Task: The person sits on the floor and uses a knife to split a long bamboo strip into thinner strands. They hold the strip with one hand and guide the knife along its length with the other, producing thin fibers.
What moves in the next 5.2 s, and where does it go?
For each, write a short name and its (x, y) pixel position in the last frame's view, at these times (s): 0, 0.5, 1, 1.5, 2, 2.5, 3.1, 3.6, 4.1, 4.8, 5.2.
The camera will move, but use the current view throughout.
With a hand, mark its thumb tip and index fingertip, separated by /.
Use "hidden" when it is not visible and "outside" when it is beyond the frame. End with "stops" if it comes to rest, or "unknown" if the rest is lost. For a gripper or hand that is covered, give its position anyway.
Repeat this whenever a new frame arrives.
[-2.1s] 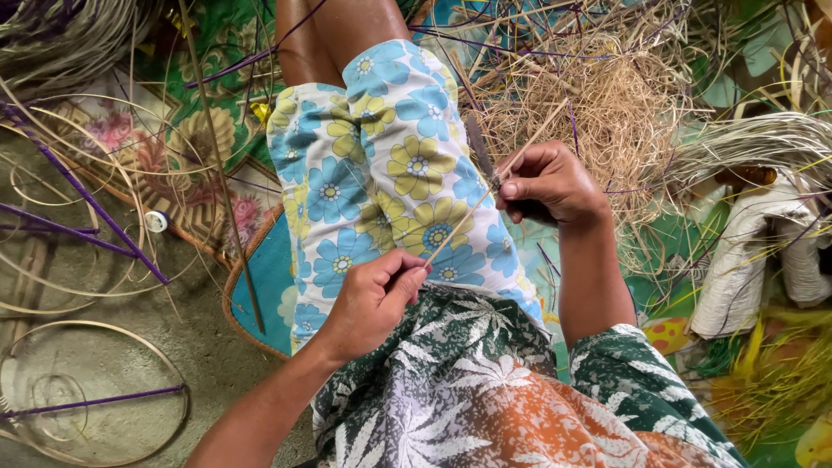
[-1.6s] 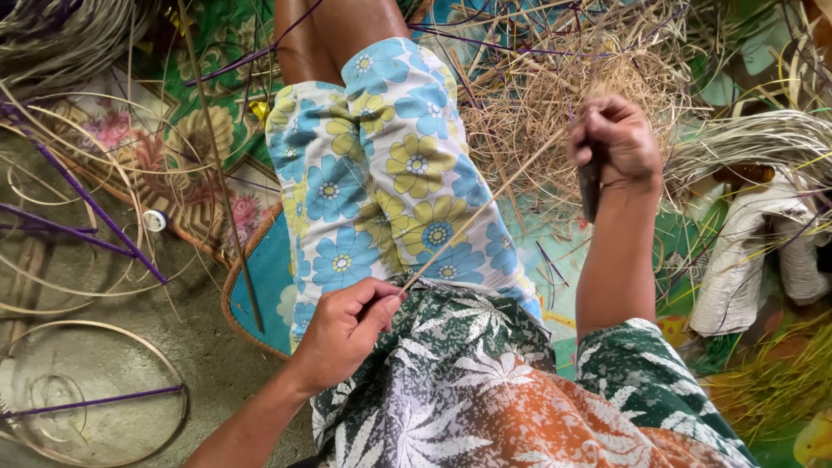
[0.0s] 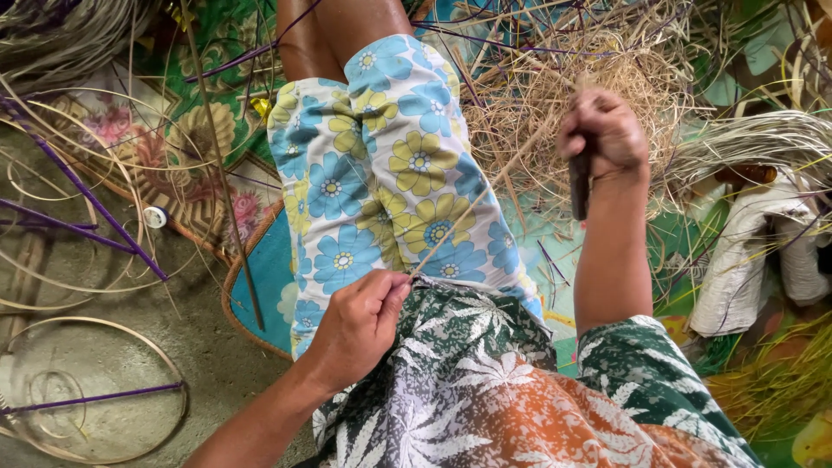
dark-handled knife: (580, 146) (440, 213) (483, 175) (581, 143) (545, 152) (467, 169) (496, 155) (473, 159) (476, 159) (473, 156) (482, 147)
long thin bamboo strip: (484, 195) (431, 217) (465, 198) (421, 257) (403, 214) (384, 169) (496, 119) (509, 87) (517, 88) (506, 101) (500, 109)
left hand: (405, 292)/(408, 287) (416, 236)/(419, 231) (415, 267)/(416, 266) (377, 296)/(382, 289) unknown
right hand: (569, 109)/(576, 101) (438, 223)/(441, 212) (483, 182)/(490, 179) (568, 110)/(580, 105) (543, 120)/(540, 113) (464, 149)/(458, 139) (489, 148)/(491, 142) (466, 158)/(469, 150) (472, 157)/(478, 152) (473, 157)/(478, 154) (480, 151)/(485, 145)

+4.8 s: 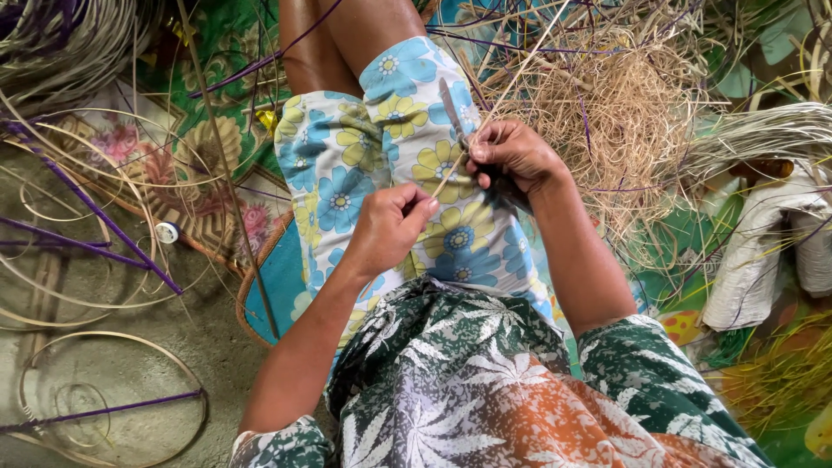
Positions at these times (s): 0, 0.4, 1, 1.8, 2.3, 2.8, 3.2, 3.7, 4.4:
dark-handled knife: (472, 153) (481, 143) (480, 152) (484, 147) (492, 139) (528, 125) (585, 119) (537, 134) (443, 203)
long thin bamboo strip: (504, 96) (498, 105) (508, 100) (463, 164) (427, 213) (421, 240) (421, 253) (422, 241) (428, 208)
left hand: (431, 206)/(433, 216) (424, 210)/(424, 219) (449, 183)/(452, 189) (394, 258)/(399, 265) (366, 303)/(369, 314) (354, 335)/(357, 341) (344, 352)/(348, 358) (362, 310)/(365, 310) (414, 221)/(420, 226)
right hand: (472, 155)/(477, 151) (479, 148)/(484, 142) (478, 158)/(483, 151) (482, 149)/(486, 145) (488, 143)/(493, 136) (519, 118)/(528, 113) (575, 90)/(586, 81) (526, 127)/(533, 120) (444, 218)/(454, 206)

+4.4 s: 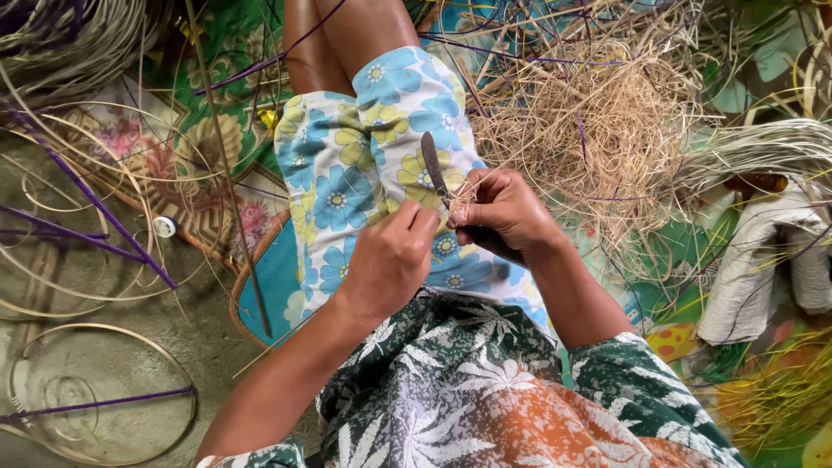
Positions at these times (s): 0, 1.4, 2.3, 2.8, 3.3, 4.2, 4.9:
dark-handled knife: (450, 208) (545, 174) (564, 177) (499, 232) (437, 262) (509, 210) (580, 162)
long thin bamboo strip: (435, 212) (394, 284) (395, 302) (419, 254) (433, 264) (448, 270) (449, 286)
left hand: (421, 224)/(427, 230) (361, 321)/(365, 304) (346, 349)/(352, 332) (370, 261)/(376, 261) (425, 271)/(427, 277) (403, 327)/(406, 333) (378, 363)/(382, 372)
right hand: (450, 222)/(460, 211) (549, 177)/(555, 165) (565, 179)/(572, 174) (492, 229)/(477, 178) (454, 270)/(445, 254) (526, 219)/(510, 202) (599, 186)/(580, 160)

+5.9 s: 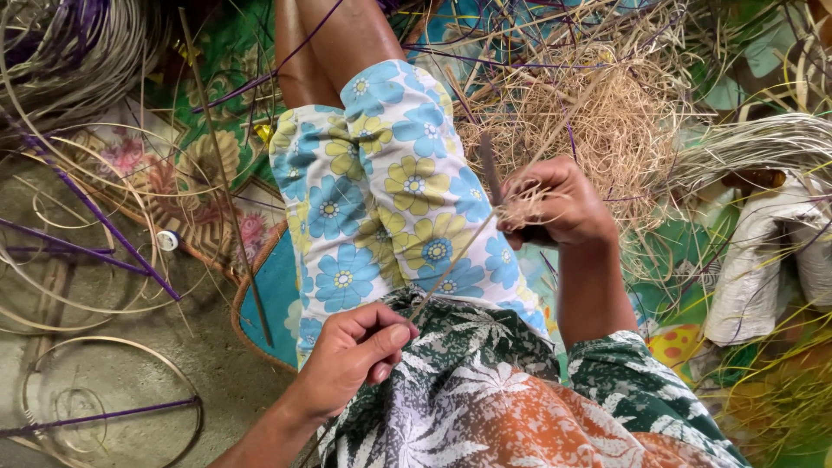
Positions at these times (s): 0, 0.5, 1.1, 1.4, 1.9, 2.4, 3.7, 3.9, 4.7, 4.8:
dark-handled knife: (503, 212) (583, 158) (542, 166) (456, 170) (474, 170) (521, 154) (497, 226) (497, 230) (566, 156) (581, 149)
long thin bamboo strip: (462, 255) (447, 284) (152, 110) (302, 236) (305, 267) (402, 245) (537, 187) (532, 193) (504, 219) (495, 230)
left hand: (407, 330)/(411, 338) (378, 366)/(381, 373) (59, 186)/(89, 203) (410, 155)/(409, 160) (423, 177)/(419, 173) (379, 244)/(399, 261) (424, 290)/(425, 299) (423, 299)/(428, 310) (378, 341)/(378, 352) (368, 351)/(369, 362)
right hand: (515, 218)/(506, 212) (580, 165)/(576, 147) (558, 113)/(554, 115) (455, 165)/(447, 147) (468, 157)/(466, 148) (519, 145)/(514, 125) (506, 236)/(499, 222) (511, 238)/(499, 222) (566, 169)/(560, 161) (574, 158)/(578, 149)

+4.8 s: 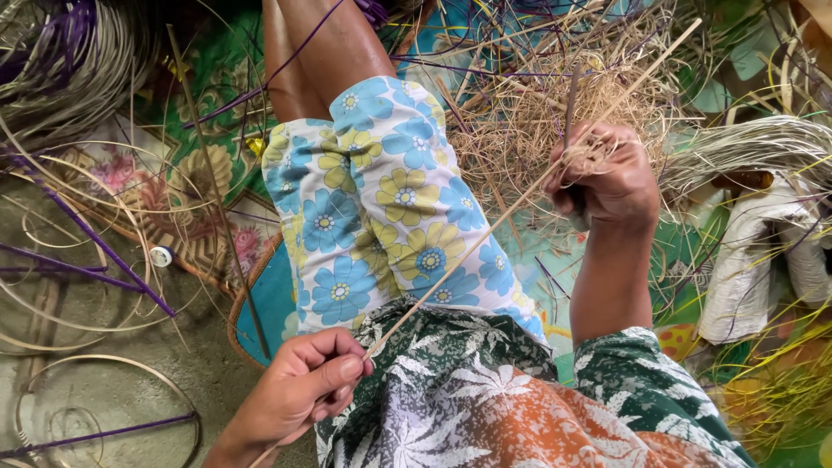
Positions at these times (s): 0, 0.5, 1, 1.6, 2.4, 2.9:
dark-handled knife: (567, 156) (589, 143) (610, 123) (467, 224) (521, 193) (559, 174)
long thin bamboo strip: (484, 238) (457, 261) (433, 269) (467, 224) (475, 240) (466, 260)
left hand: (360, 362)/(362, 373) (330, 382)/(334, 393) (337, 375)/(349, 360) (455, 234)/(460, 242) (425, 291)/(432, 296) (405, 321)/(414, 330)
right hand: (560, 165)/(564, 156) (583, 146)/(591, 137) (600, 124)/(624, 103) (471, 235)/(468, 224) (534, 202)/(523, 190) (564, 183)/(560, 164)

